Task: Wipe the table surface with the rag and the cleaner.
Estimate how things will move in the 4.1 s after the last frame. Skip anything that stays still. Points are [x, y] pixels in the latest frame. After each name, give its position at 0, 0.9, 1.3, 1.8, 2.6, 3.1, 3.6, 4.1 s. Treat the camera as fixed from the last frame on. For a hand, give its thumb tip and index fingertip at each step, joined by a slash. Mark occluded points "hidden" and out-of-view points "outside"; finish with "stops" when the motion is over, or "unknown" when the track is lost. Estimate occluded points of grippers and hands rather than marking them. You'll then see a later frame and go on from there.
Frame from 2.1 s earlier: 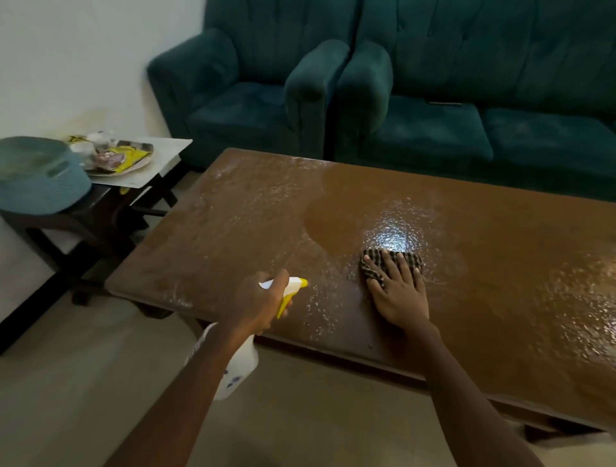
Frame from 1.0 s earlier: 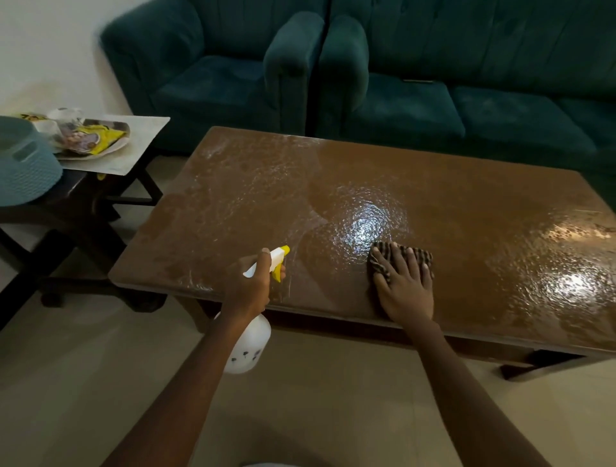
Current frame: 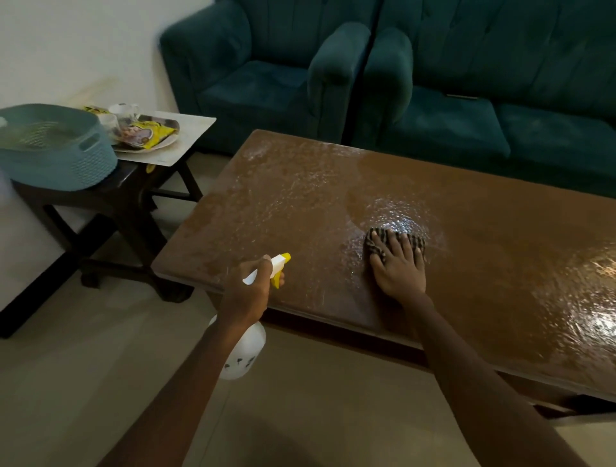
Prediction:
white spray bottle with yellow nozzle: [247, 334] [225, 333] [199, 351] [173, 350] [158, 328] [156, 343] [142, 333] [91, 324]
dark checkered rag: [394, 246] [345, 256] [320, 261] [302, 243] [285, 255] [267, 230] [266, 231] [222, 218]
left hand: [265, 254]/[280, 277] [231, 255]/[250, 276] [218, 278]/[230, 302] [176, 276]/[186, 300] [163, 253]/[186, 274] [155, 268]/[170, 287] [143, 260]/[162, 282] [95, 257]/[110, 274]
right hand: [373, 253]/[377, 232] [319, 267]/[322, 241] [302, 279]/[298, 251] [275, 256]/[282, 232] [270, 273]/[268, 246] [247, 246]/[246, 224] [247, 246]/[246, 223] [199, 232]/[201, 211]

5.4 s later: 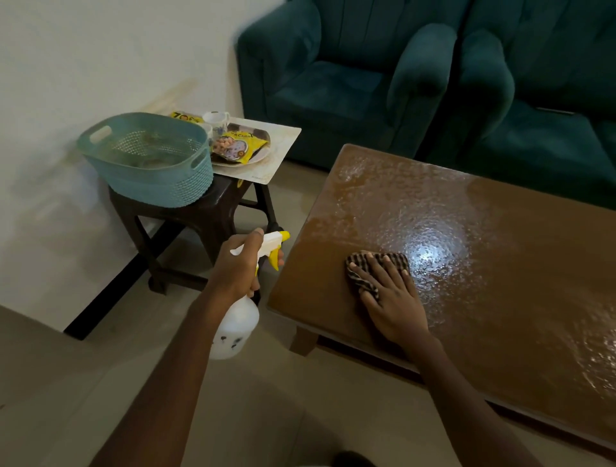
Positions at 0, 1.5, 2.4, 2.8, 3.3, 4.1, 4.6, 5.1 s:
white spray bottle with yellow nozzle: [240, 313] [308, 252] [278, 244] [264, 255] [260, 256] [260, 231] [297, 220] [354, 217]
dark checkered rag: [376, 271] [452, 235] [396, 238] [405, 224] [389, 210] [360, 227] [383, 218] [479, 219]
left hand: [257, 227]/[271, 256] [350, 186]/[347, 205] [309, 179]/[315, 207] [294, 200]/[297, 222] [282, 202]/[289, 222] [279, 173]/[286, 192] [328, 155]/[334, 177] [403, 161]/[394, 183]
right hand: [365, 289]/[354, 261] [431, 242]/[431, 221] [385, 253]/[381, 229] [387, 233]/[388, 212] [371, 218]/[372, 198] [355, 248]/[346, 225] [374, 236]/[366, 214] [463, 226]/[469, 206]

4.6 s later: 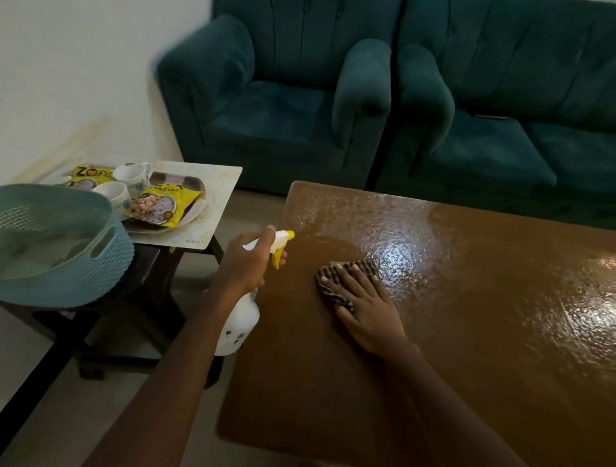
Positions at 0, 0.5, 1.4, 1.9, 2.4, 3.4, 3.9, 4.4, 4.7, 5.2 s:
white spray bottle with yellow nozzle: [242, 311] [312, 287] [314, 273] [336, 237] [327, 228] [321, 232] [310, 232] [270, 231] [259, 236] [242, 242]
dark checkered rag: [346, 280] [447, 260] [395, 251] [443, 233] [449, 218] [406, 202] [389, 213] [387, 211] [387, 207] [361, 190]
left hand: [270, 223]/[281, 247] [359, 215]/[353, 237] [346, 198]/[345, 221] [379, 173]/[370, 192] [365, 161]/[355, 185] [332, 161]/[336, 184] [318, 158]/[325, 177] [306, 168]/[298, 180] [286, 175]/[280, 185] [257, 178]/[264, 196]
right hand: [339, 305]/[326, 276] [432, 270]/[434, 246] [389, 273]/[374, 249] [427, 240]/[427, 221] [432, 223]/[436, 208] [382, 205]/[388, 190] [367, 218]/[370, 201] [367, 215]/[371, 199] [367, 211]/[371, 196] [339, 193]/[345, 180]

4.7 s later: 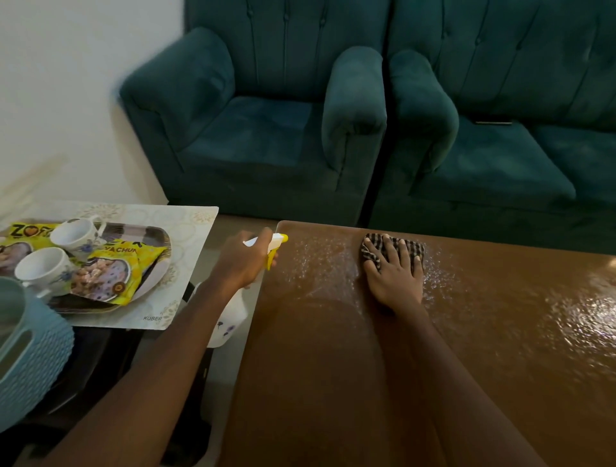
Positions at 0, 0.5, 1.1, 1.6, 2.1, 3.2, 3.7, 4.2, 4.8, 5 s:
white spray bottle with yellow nozzle: [234, 307] [212, 320] [205, 338] [199, 343] [186, 349] [234, 318] [230, 324] [256, 336] [290, 377] [283, 379]
dark checkered rag: [392, 252] [359, 230] [283, 276] [347, 265] [270, 292] [342, 232] [292, 230] [354, 285] [371, 319] [371, 328]
left hand: [264, 227]/[259, 236] [227, 234]/[238, 255] [209, 248]/[222, 262] [198, 245]/[210, 254] [183, 250]/[199, 259] [229, 227]/[248, 239] [213, 239]/[229, 244] [250, 241]/[266, 261] [257, 298]/[282, 307] [284, 306]/[283, 303]
right hand: [367, 259]/[371, 238] [332, 236]/[339, 217] [272, 300]/[258, 277] [319, 278]/[322, 251] [259, 321]/[246, 299] [320, 244]/[320, 222] [281, 245]/[273, 234] [332, 301]/[332, 270] [348, 346]/[341, 302] [342, 353]/[341, 313]

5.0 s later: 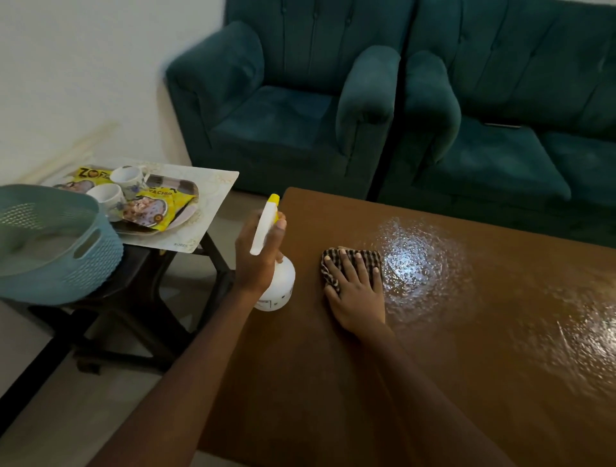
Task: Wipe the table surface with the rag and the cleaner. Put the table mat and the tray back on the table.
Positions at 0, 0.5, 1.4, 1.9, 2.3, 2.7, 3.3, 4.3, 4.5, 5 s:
white spray bottle with yellow nozzle: [275, 272] [273, 284] [258, 381] [263, 363] [261, 368] [265, 361] [262, 360] [253, 363] stops
dark checkered rag: [350, 267] [346, 297] [344, 341] [335, 379] [333, 378] [334, 376] [334, 375] [336, 390] stops
left hand: [281, 218]/[281, 223] [284, 246]/[280, 228] [271, 330]/[267, 317] [280, 356]/[272, 342] [278, 358]/[271, 341] [281, 354]/[271, 337] [279, 355]/[272, 339] outside unknown
right hand: [325, 282]/[328, 254] [318, 313]/[324, 281] [313, 361]/[318, 323] [292, 402]/[306, 358] [307, 394]/[325, 350] [297, 393]/[323, 350] [300, 390]/[323, 350] [246, 48]/[289, 29] unknown

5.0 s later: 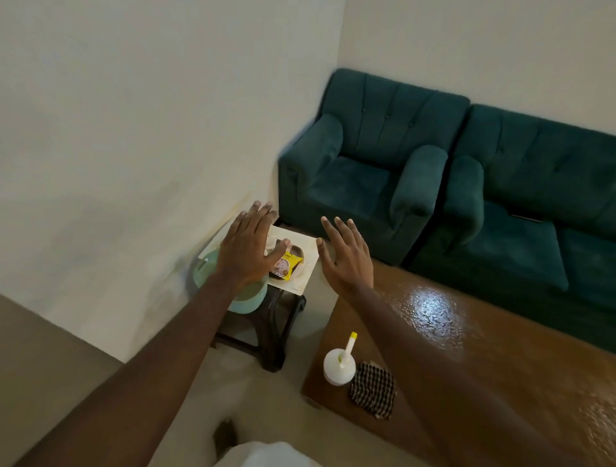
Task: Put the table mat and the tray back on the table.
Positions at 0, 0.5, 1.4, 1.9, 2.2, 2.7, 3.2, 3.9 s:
tray with cups and yellow snack packets: [285, 261] [285, 261] [285, 261] [285, 261] [263, 258] [280, 251] [340, 273] [370, 300]
left hand: [285, 242]/[273, 214] [231, 206]/[226, 184] [242, 210]/[240, 204] [246, 234]/[234, 229] [245, 240]/[231, 234] [261, 233]/[249, 225] [318, 256]/[306, 248] [349, 285]/[333, 275]
right hand: [321, 240]/[327, 218] [271, 208]/[281, 191] [277, 221]/[284, 210] [291, 250]/[300, 248] [292, 253]/[301, 250] [310, 250]/[319, 246] [372, 271]/[382, 270] [407, 302]/[413, 296]

